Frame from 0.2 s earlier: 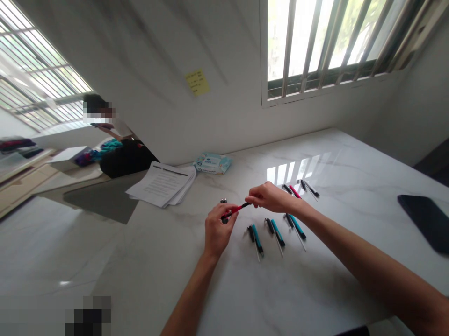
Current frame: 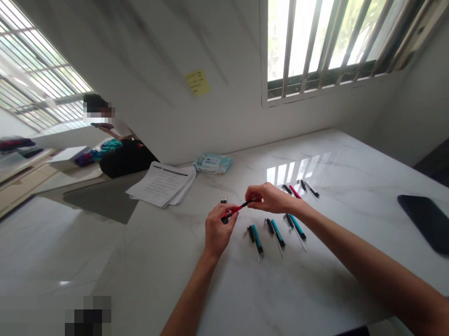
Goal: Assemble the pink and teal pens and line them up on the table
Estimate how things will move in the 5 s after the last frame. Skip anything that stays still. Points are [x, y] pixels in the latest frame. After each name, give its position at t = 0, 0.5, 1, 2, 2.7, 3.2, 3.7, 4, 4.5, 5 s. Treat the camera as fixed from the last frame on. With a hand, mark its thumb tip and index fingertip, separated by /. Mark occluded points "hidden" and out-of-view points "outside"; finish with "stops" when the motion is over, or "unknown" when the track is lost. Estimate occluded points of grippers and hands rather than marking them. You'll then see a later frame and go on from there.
pink pen: [233, 211] [233, 211] [233, 211] [234, 211] [222, 218] [224, 213] stops
black pen grip section: [246, 203] [244, 204] [244, 206] [245, 212] [228, 227] [229, 230] [229, 230] hidden hidden hidden
black pen grip section: [251, 234] [251, 234] [251, 234] [251, 234] hidden hidden [251, 235] [250, 222] [233, 212] [237, 216]
small silver pen tip: [245, 233] [245, 233] [245, 233] [245, 233] [245, 233] [245, 233] [245, 233] [245, 233] [245, 233] [247, 212]
left hand: [237, 212]/[239, 209] [237, 211]/[239, 209] [237, 211]/[239, 210] [234, 211]/[236, 207] [218, 208]/[218, 200] [222, 210]/[224, 202] [229, 211]/[232, 204] [238, 213]/[238, 205] [239, 213]/[236, 211] [242, 216]/[241, 213]
right hand: [246, 206]/[247, 204] [247, 206]/[249, 205] [247, 207]/[249, 204] [251, 215]/[246, 211] [237, 223]/[233, 214] [241, 226]/[234, 218] [254, 244]/[242, 222] [252, 232]/[243, 212] [248, 228]/[247, 227] [251, 214]/[249, 210]

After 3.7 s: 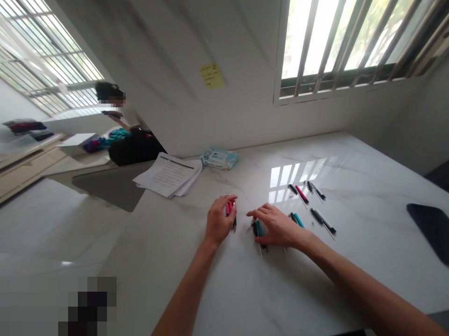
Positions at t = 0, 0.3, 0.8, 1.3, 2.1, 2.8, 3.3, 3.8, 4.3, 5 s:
black pen grip section: [255, 230] [256, 217] [238, 206] [243, 210] [247, 213] [247, 214] [247, 208] [238, 203] [244, 211] [238, 203]
teal pen barrel: [261, 234] [261, 234] [261, 234] [261, 234] [261, 234] [261, 234] [261, 234] [264, 238] [252, 216] [241, 205]
small silver pen tip: [250, 228] [250, 228] [250, 228] [254, 207] [255, 212] [256, 213] hidden hidden hidden hidden
left hand: [235, 205]/[238, 198] [244, 207]/[243, 200] [244, 208]/[242, 206] [247, 211]/[247, 208] [252, 214]/[252, 212] [253, 214]/[253, 213] [253, 212]/[249, 205] [245, 206]/[241, 198] [254, 214]/[251, 205] [245, 206]/[242, 199]
right hand: [258, 239]/[246, 216] [256, 227]/[249, 207] [252, 224]/[251, 222] [256, 209]/[254, 206] [257, 207]/[258, 216] [256, 212]/[257, 216] [253, 220]/[252, 218] [268, 256]/[250, 221] [256, 229]/[245, 200] [253, 219]/[250, 219]

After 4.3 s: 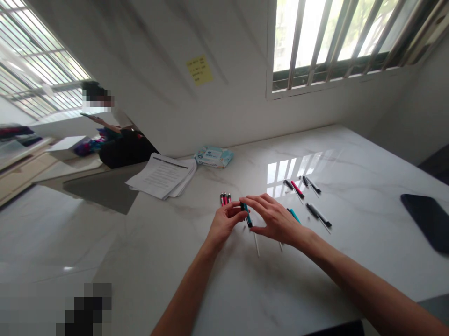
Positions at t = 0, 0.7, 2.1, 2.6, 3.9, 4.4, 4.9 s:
black pen grip section: [239, 210] [232, 203] [246, 211] [234, 203] [247, 211] [232, 201] [235, 202]
teal pen barrel: [247, 215] [236, 204] [246, 211] [236, 205] [249, 210] [238, 204] [235, 204]
thin ink refill: [256, 242] [256, 242] [256, 242] [255, 243] [264, 193] [226, 192] [243, 191]
left hand: [249, 212]/[247, 203] [240, 205]/[237, 198] [250, 214]/[253, 208] [241, 206]/[237, 198] [253, 214]/[254, 207] [239, 204]/[237, 197] [239, 205]/[239, 198]
right hand: [252, 227]/[239, 199] [249, 218]/[245, 218] [255, 210]/[251, 204] [255, 241]/[255, 245] [259, 198]/[255, 196] [251, 226]/[246, 226] [254, 213]/[251, 211]

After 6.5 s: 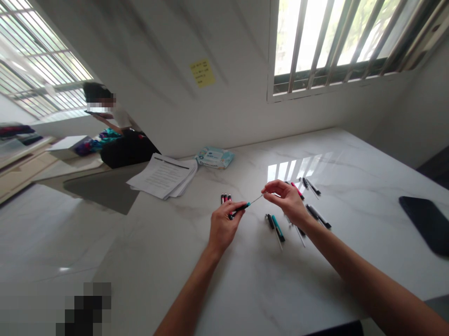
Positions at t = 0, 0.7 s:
right hand: [264, 195]/[266, 190] [253, 212]/[252, 205]

